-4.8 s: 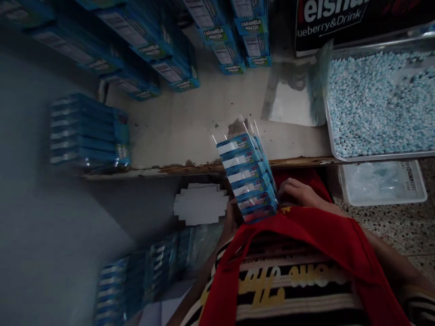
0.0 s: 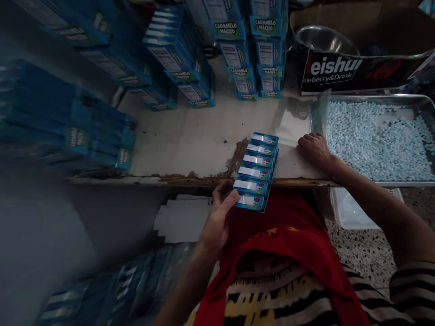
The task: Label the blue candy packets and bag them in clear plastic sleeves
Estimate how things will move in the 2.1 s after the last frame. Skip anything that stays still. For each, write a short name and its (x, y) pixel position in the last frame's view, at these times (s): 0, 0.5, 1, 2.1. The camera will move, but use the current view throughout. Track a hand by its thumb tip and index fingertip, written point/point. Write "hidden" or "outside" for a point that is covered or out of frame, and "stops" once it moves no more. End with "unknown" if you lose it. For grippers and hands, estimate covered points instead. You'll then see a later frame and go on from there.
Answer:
bundle of blue candy packets: (257, 171) (252, 185) (253, 189) (257, 188)
clear plastic sleeve: (300, 118) (300, 118) (292, 121) (257, 150)
left hand: (244, 190)/(230, 180) (260, 222)/(252, 198) (241, 225)/(249, 197) (244, 147)/(243, 153)
right hand: (301, 144)/(301, 146) (304, 145)/(303, 147) (291, 137)/(299, 140) (270, 151)/(269, 155)

